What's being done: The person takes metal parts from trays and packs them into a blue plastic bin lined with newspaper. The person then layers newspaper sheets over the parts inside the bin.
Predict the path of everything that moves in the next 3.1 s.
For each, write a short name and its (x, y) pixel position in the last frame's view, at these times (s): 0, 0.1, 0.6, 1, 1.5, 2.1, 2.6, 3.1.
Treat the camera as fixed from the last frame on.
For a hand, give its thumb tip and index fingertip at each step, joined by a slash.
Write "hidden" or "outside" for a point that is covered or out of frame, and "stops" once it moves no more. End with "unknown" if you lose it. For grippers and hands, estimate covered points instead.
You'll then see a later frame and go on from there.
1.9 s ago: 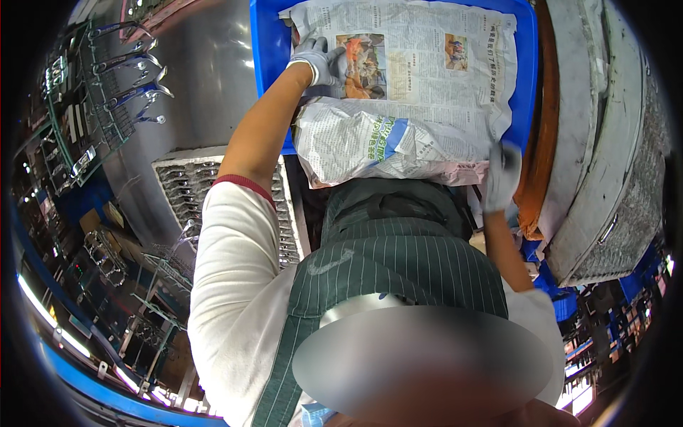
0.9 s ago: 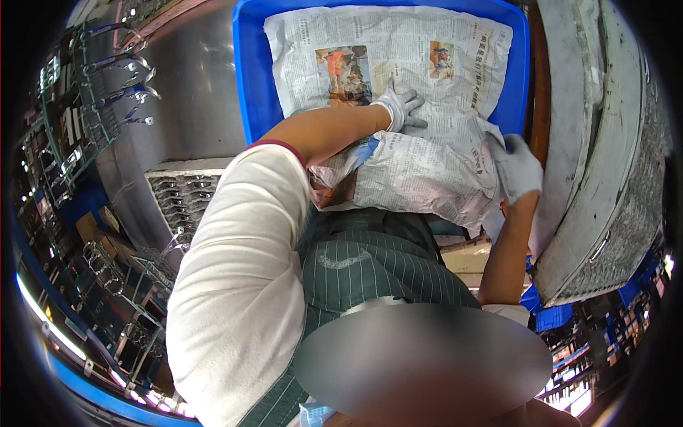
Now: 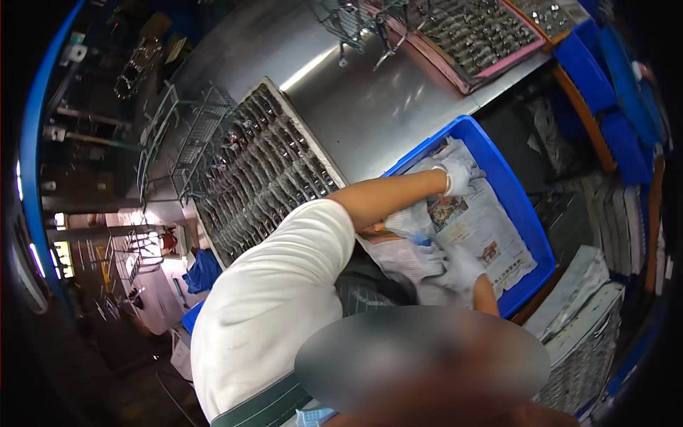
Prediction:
newspaper sheet: (440, 235) (431, 230) (417, 232) (432, 226) stops
chrome Y-shaped metal part: hidden hidden hidden (277, 129) (263, 100) (483, 151) (449, 151) (415, 173)
chrome Y-shaped metal part: hidden hidden hidden (241, 183) (230, 221) (213, 197) (245, 223) (390, 170)
left hand: (464, 193)/(474, 176) (453, 193)/(462, 173) (306, 216)/(304, 205) (239, 191)/(241, 187) (237, 225)/(244, 225) (224, 203)/(232, 211) (251, 226)/(260, 239) (407, 202)/(400, 166)
right hand: (433, 273)/(437, 240) (418, 276)/(411, 246) (414, 265)/(407, 246) (272, 140)/(284, 125) (253, 106)/(264, 100) (461, 158)/(469, 169) (434, 149)/(436, 162) (407, 184)/(414, 150)

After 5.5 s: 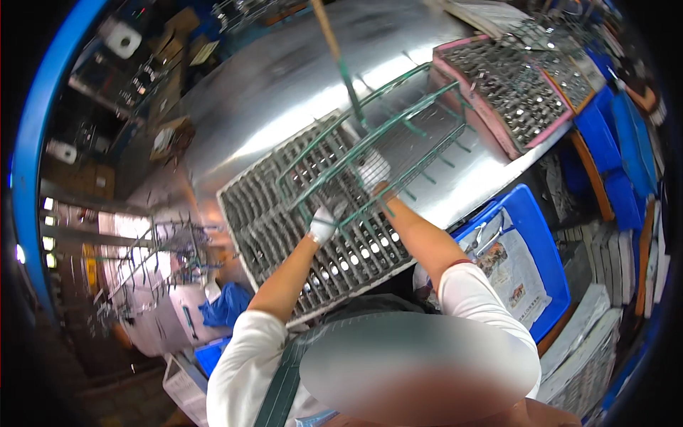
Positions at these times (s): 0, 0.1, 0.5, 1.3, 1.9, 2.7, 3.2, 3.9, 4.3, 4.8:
newspaper sheet: (489, 272) (489, 272) (489, 272) (489, 272) (489, 272) (489, 272) (489, 272) (502, 303) (488, 303) (450, 316)
chrome Y-shaped metal part: hidden hidden (372, 180) (515, 249) (509, 251) (497, 252) (501, 250) (503, 255) stops
chrome Y-shaped metal part: hidden hidden (297, 180) (312, 236) (492, 243) (512, 261) stops
left hand: (339, 205)/(343, 195) (333, 213)/(337, 204) (295, 164)/(308, 162) (289, 217)/(306, 223) (468, 242)/(463, 241) (441, 281)/(430, 274) (441, 291)/(432, 276) (440, 282)/(428, 280) (452, 280)/(434, 280) (359, 280)/(358, 274)
right hand: (353, 163)/(365, 140) (354, 167)/(366, 144) (357, 203)/(364, 183) (507, 258)/(492, 251) (496, 243)/(495, 241) (500, 264)/(501, 261) (480, 250)/(486, 244) (462, 280)/(469, 261) (453, 285)/(463, 263) (459, 276)/(456, 257)

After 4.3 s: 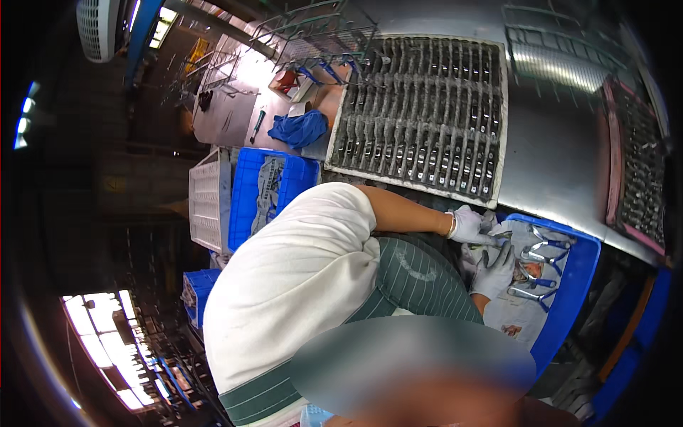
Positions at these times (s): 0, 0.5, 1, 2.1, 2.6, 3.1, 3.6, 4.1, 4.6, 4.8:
chrome Y-shaped metal part: hidden hidden hidden (243, 91) (236, 85) (342, 114) (362, 122) (395, 128) (537, 320) (525, 325)
chrome Y-shaped metal part: hidden hidden hidden hidden hidden (255, 100) (246, 86) (251, 109) (275, 84) (394, 90)
left hand: (490, 245)/(476, 234) (422, 174)/(424, 171) (337, 132)/(342, 130) (252, 91)/(255, 89) (266, 97)/(265, 97) (269, 92)/(262, 96) (248, 88)/(239, 85) (249, 105)/(251, 102) (277, 83)/(269, 76) (391, 106)/(393, 101)
right hand: (486, 253)/(510, 242) (496, 253)/(508, 233) (439, 171)/(441, 162) (379, 150)/(381, 145) (311, 125)/(320, 111) (372, 134)/(377, 138) (381, 154)/(398, 156) (411, 157)/(428, 167) (536, 315)/(540, 317) (528, 320)/(528, 325)

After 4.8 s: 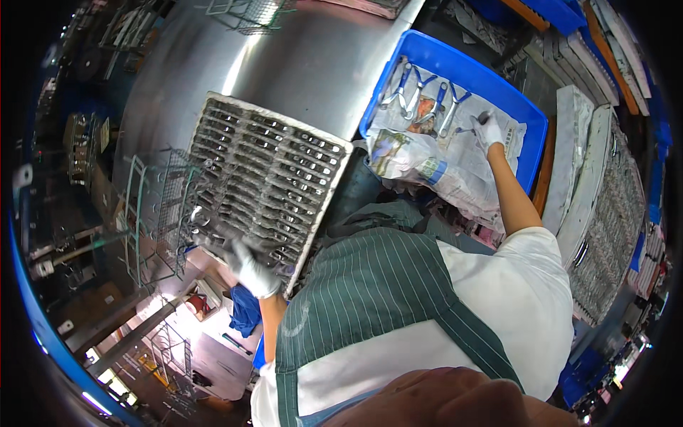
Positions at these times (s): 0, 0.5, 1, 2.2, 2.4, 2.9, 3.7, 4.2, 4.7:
chrome Y-shaped metal part: (478, 123) (457, 124) (459, 123) (463, 101) stops
chrome Y-shaped metal part: (219, 235) (349, 128) (363, 143) (479, 129) (479, 112) stops
pink-rimmed parts tray: outside outside outside outside outside outside (321, 13) (301, 49) (304, 50)
white slotted parts tray: (265, 187) (265, 187) (265, 187) (265, 187) (265, 187) (253, 186) (250, 185) (252, 195) (246, 203)
left hand: (234, 241)/(231, 234) (375, 136)/(369, 139) (377, 117)/(380, 131) (330, 205)/(315, 189) (328, 206)/(319, 192) (335, 210)/(326, 198) (333, 199)/(324, 184) (333, 190)/(327, 188) (332, 194)/(322, 187)
right hand: (474, 117)/(480, 117) (452, 109)/(455, 111) (465, 118)/(460, 114) (476, 114)/(483, 114) (408, 43)/(408, 34) (380, 13)/(380, 8) (344, 87)/(338, 72) (341, 127)/(330, 110) (350, 135)/(336, 116)

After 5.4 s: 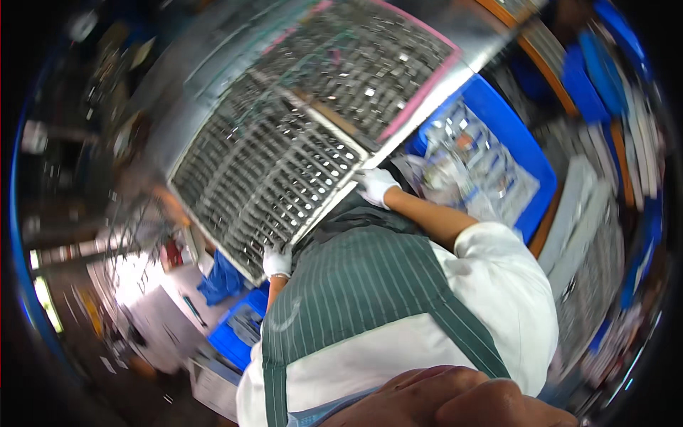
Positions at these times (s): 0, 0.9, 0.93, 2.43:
left hand: (290, 247)/(280, 243) (414, 154)/(408, 148) (414, 153)/(410, 148) (403, 129)/(401, 116)
right hand: (359, 191)/(354, 179) (473, 231)/(489, 218) (474, 231)/(488, 218) (473, 217)/(475, 206)

